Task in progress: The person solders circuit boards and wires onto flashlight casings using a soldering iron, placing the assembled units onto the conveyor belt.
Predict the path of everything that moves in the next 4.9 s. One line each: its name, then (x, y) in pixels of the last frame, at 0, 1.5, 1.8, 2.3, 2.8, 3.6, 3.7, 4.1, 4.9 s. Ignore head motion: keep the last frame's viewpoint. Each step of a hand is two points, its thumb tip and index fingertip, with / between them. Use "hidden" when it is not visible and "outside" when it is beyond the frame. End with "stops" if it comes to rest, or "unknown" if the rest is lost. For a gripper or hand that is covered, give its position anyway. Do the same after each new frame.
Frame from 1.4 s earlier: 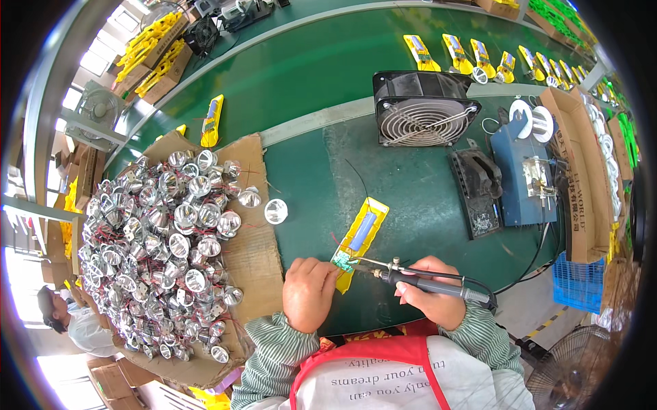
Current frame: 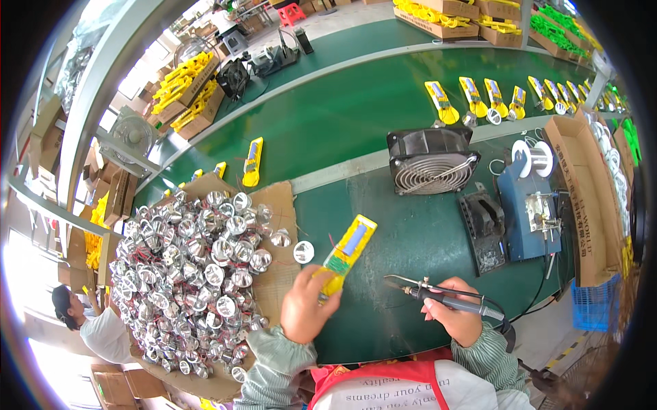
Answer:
grey soldering iron: (447, 299) (457, 286) (458, 288) (446, 303) (442, 309) (454, 306) (457, 309) (445, 306) (443, 305)
yellow flashlight casing: (346, 254) (438, 104) stops
yellow flashlight casing: (253, 162) (320, 162) (378, 258) (371, 258) (360, 256) (372, 272) stops
left hand: (339, 293)/(330, 276) (308, 189)/(296, 164) (367, 286)/(360, 257) (297, 267)/(277, 258) (288, 260)/(265, 253) (303, 278)/(294, 270) (301, 273)/(294, 260) (303, 263)/(294, 258) (300, 262)/(290, 259)
right hand: (429, 301)/(433, 293) (431, 284)/(434, 277) (440, 292)/(445, 285) (426, 303)/(427, 300) (420, 309)/(422, 306) (434, 308)/(438, 300) (429, 309)/(432, 301) (420, 305)/(421, 301) (417, 305)/(419, 299)

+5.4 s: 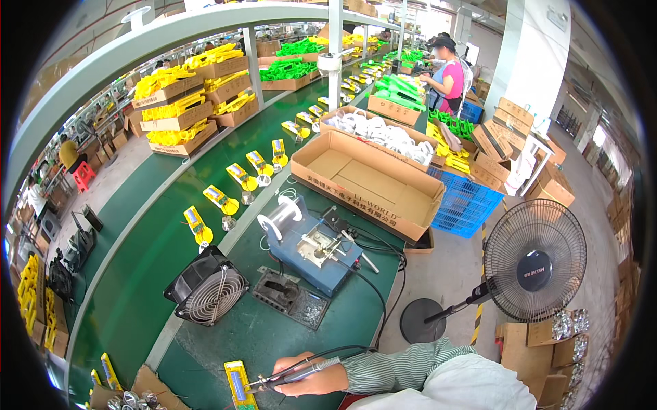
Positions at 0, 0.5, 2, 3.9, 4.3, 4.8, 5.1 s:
grey soldering iron: (300, 374) (314, 374) (297, 383) (294, 382) (298, 377) (298, 369) (303, 354)
yellow flashlight casing: (240, 387) (240, 387) (238, 393) hidden (232, 394) (192, 388) (163, 319)
right hand: (280, 391)/(280, 385) (291, 391)/(288, 384) (285, 399)/(283, 391) (280, 398)/(279, 391) (282, 392)/(281, 384) (289, 380)/(286, 372) (287, 369)/(287, 361)

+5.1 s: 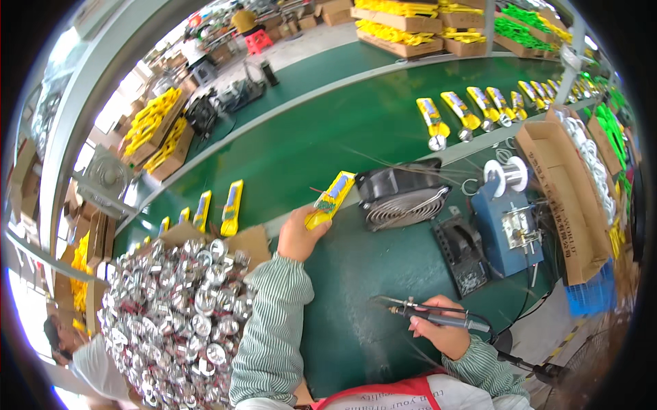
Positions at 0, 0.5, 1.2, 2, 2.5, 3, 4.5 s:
grey soldering iron: (439, 317) (430, 310) (449, 319) (439, 333) (425, 342) (414, 338) (420, 341)
yellow flashlight casing: (331, 200) (393, 142) stops
yellow flashlight casing: (232, 207) (236, 189) (326, 258) (348, 318) stops
left hand: (326, 224)/(312, 209) (252, 202)/(237, 182) (318, 286)/(305, 254) (259, 279)/(254, 279) (332, 339)/(329, 337) (333, 338)/(331, 337) (342, 342)/(339, 341)
right hand: (416, 320)/(420, 312) (408, 314)/(410, 306) (424, 322)/(428, 314) (423, 336)/(428, 327) (402, 346)/(407, 337) (389, 342)/(394, 334) (397, 346)/(401, 339)

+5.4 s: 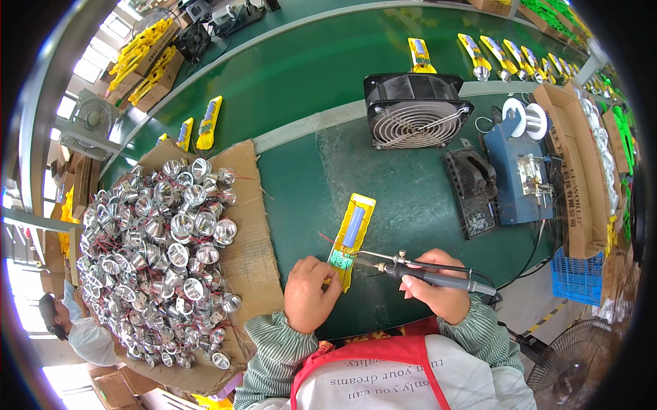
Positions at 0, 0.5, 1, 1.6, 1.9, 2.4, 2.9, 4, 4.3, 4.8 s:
grey soldering iron: (433, 277) (439, 271) (450, 257) (437, 249) (439, 248) (446, 266) (442, 255) (437, 247) (447, 258) (444, 268)
yellow flashlight casing: (350, 240) (346, 234) (348, 81) (397, 49) stops
yellow flashlight casing: (209, 122) (209, 122) (209, 122) (216, 116) (240, 108) (337, 213) (334, 230) stops
silver reflector cup with wires: hidden hidden (339, 123) (396, 70) stops
left hand: (334, 280)/(331, 277) (336, 280)/(325, 260) (331, 119)/(326, 109) (207, 132)/(199, 113) (231, 130)/(222, 107) (325, 258)/(315, 222) (258, 241)/(237, 225) (248, 235)/(230, 221) (278, 262)/(274, 245) (242, 218)/(236, 222)
right hand: (407, 281)/(414, 272) (416, 272)/(421, 262) (420, 256)/(426, 247) (411, 249)/(411, 240) (412, 250)/(411, 241) (423, 265)/(421, 261) (413, 256)/(414, 247) (408, 247)/(411, 233) (428, 260)/(435, 250) (428, 271)/(436, 260)

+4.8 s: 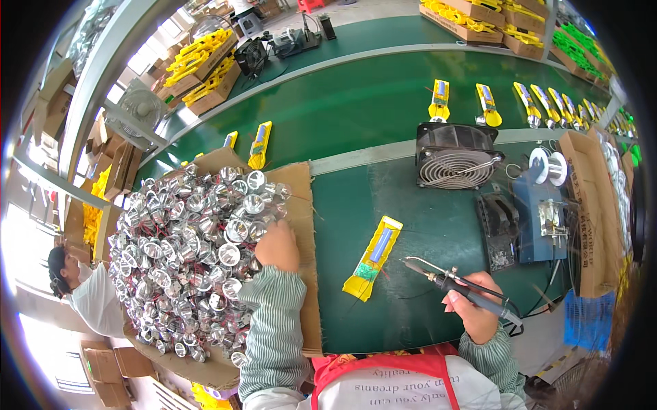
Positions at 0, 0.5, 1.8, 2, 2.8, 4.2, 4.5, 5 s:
grey soldering iron: (467, 293) (453, 303) (439, 293) (441, 295) (441, 295) (460, 294) (467, 290) (461, 274)
yellow flashlight casing: (373, 257) (373, 257) (376, 255) (376, 255) (376, 254) (374, 241) (379, 158) (438, 104)
yellow flashlight casing: (260, 145) (260, 145) (260, 145) (260, 145) (260, 145) (260, 145) (260, 145) (284, 129)
silver reflector cup with wires: (273, 215) hidden hidden hidden hidden (353, 282) (364, 207) hidden
left hand: (290, 231)/(283, 234) (339, 278)/(336, 277) (355, 283)/(353, 281) (350, 283)/(349, 278) (355, 285)/(354, 282) (355, 288)/(349, 267) (359, 192)/(353, 179) (312, 133)/(305, 109)
right hand: (453, 295)/(460, 286) (428, 301)/(435, 292) (414, 293)/(420, 286) (417, 296)/(423, 289) (415, 297)/(420, 289) (437, 294)/(441, 287) (444, 289)/(446, 279) (442, 271)/(442, 269)

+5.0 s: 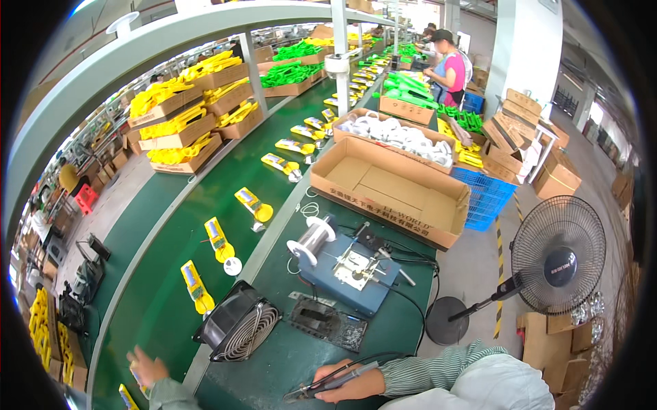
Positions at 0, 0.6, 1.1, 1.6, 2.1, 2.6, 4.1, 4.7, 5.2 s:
grey soldering iron: (337, 381) (342, 382) (353, 389) (354, 391) (351, 399) (341, 407) (341, 408) (346, 400) (345, 387)
yellow flashlight casing: (140, 379) (173, 381) outside outside outside outside outside outside outside
left hand: (158, 366)/(136, 351) (186, 395)/(162, 383) outside outside outside outside outside outside outside
right hand: (321, 397)/(321, 393) (324, 400)/(322, 395) (343, 400)/(340, 392) (343, 402)/(341, 394) outside/(335, 406) outside outside outside/(330, 407) (332, 402)/(329, 394)

